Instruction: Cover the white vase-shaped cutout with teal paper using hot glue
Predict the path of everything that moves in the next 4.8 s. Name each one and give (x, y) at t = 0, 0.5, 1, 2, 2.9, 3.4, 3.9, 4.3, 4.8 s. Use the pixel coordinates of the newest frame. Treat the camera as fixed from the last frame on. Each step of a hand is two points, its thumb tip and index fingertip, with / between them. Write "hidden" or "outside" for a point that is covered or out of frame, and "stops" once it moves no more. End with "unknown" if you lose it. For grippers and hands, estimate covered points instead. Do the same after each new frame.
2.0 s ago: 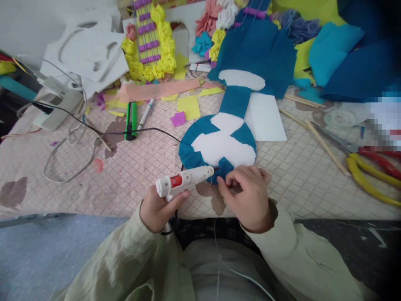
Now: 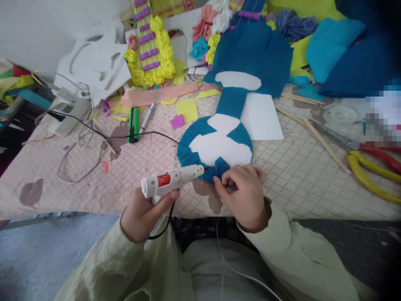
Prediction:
white hot glue gun: (169, 181) (111, 167) (86, 167) (95, 170) (94, 170) (82, 149) (99, 141) (101, 143) (102, 148)
left hand: (179, 191)/(179, 187) (123, 174)/(131, 176) (94, 170)/(104, 172) (109, 180)/(103, 188) (109, 189)/(101, 197) (99, 168)/(92, 184) (112, 155)/(108, 166) (116, 161)/(111, 165) (115, 167)/(109, 172)
right hand: (218, 177)/(227, 189) (219, 178)/(221, 180) stops

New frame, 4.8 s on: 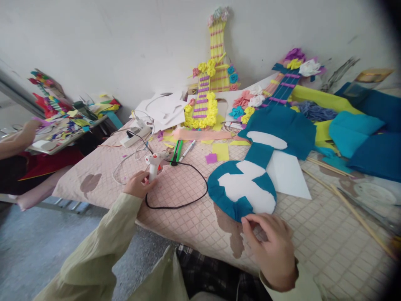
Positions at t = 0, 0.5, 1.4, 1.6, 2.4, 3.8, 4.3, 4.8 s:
wooden stick: (362, 219) (362, 219) (362, 219) (361, 214) (293, 209) (244, 211) (247, 208) (246, 207)
left hand: (157, 180)/(150, 183) (155, 180)/(149, 185) (242, 256)/(249, 235) (240, 249)/(248, 228) (240, 247)/(245, 222) (240, 245)/(242, 216) (247, 244)/(243, 211) (247, 250)/(243, 213)
right hand: (245, 220)/(246, 222) (246, 220)/(246, 222) (303, 225)/(302, 222) (348, 214)/(348, 210) (329, 219)/(319, 212) (251, 226)/(247, 209) (257, 224)/(253, 212) (253, 219)/(252, 208)

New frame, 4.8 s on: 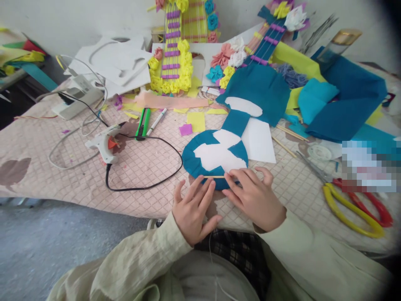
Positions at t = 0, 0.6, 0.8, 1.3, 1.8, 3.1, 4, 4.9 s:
wooden stick: (220, 177) (220, 173) (221, 172) (220, 173) (220, 169) (215, 174) (209, 170) (215, 163)
left hand: (219, 217)/(217, 184) (223, 206)/(218, 179) (223, 205)/(218, 176) (217, 201)/(209, 171) (211, 198)/(210, 172) (208, 202)/(208, 175) (209, 215)/(212, 190) (208, 216)/(213, 191)
right hand: (226, 187)/(225, 178) (223, 185)/(224, 170) (223, 182)/(222, 166) (221, 179)/(223, 164) (219, 184)/(215, 169) (217, 187)/(213, 177) (217, 182)/(212, 172) (223, 161)/(223, 164)

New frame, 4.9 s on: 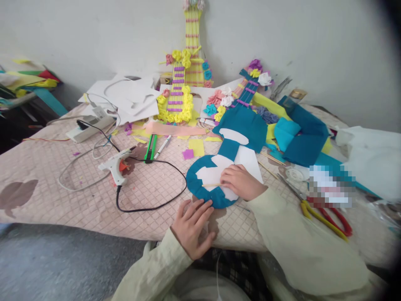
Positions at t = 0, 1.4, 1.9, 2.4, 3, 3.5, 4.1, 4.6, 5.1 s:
white hot glue gun: (116, 166) (116, 166) (142, 179) (186, 202) (316, 220) (286, 197) (270, 191) (259, 195) (255, 189)
wooden stick: (216, 185) (277, 177) stops
left hand: (212, 233)/(215, 209) (132, 184)/(123, 181) unknown
right hand: (222, 182)/(222, 185) (240, 180)/(233, 178) (254, 180)/(247, 180) (201, 253)/(208, 208) (295, 223)/(285, 214) (271, 205)/(261, 201) (259, 202)/(252, 202) (254, 209)/(253, 216) (253, 202)/(262, 214)

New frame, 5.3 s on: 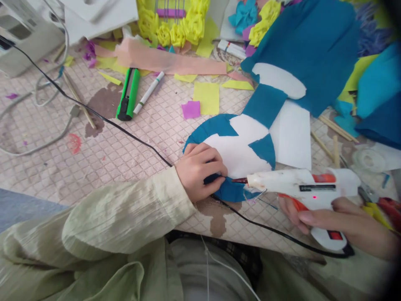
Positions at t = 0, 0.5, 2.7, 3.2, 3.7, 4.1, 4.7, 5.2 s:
white hot glue gun: (306, 191) (306, 190) outside hidden (56, 184) (125, 131) (120, 134) (118, 133)
wooden stick: (336, 153) (336, 153) (336, 153) (336, 153) (335, 160) (243, 193) (233, 184) (233, 173)
left hand: (224, 175)/(225, 177) (223, 175)/(225, 177) (224, 172)/(220, 174) outside/(251, 258) (95, 225)/(127, 193) (135, 169)/(154, 153) (126, 171)/(151, 158) (120, 169)/(148, 156)
right hand: (295, 214)/(302, 228) (293, 213)/(297, 224) (367, 241)/(339, 242) outside/(278, 231) (341, 175)/(340, 168) (277, 213)/(261, 199) (240, 220)/(229, 198) (240, 207)/(235, 179)

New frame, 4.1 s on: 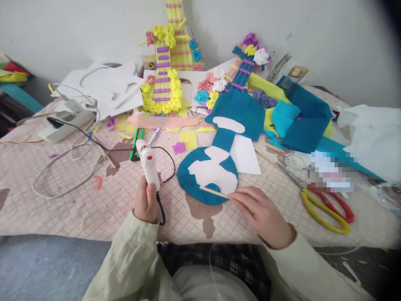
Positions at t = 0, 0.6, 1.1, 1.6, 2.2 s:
wooden stick: (219, 194) (212, 189) (211, 183) (211, 177) (212, 185)
left hand: (152, 185)/(160, 177) (148, 186)/(159, 180) stops
right hand: (240, 201)/(230, 195) (220, 213)/(210, 198) (219, 204)/(212, 186) (222, 185)/(215, 179) (226, 207)/(217, 186)

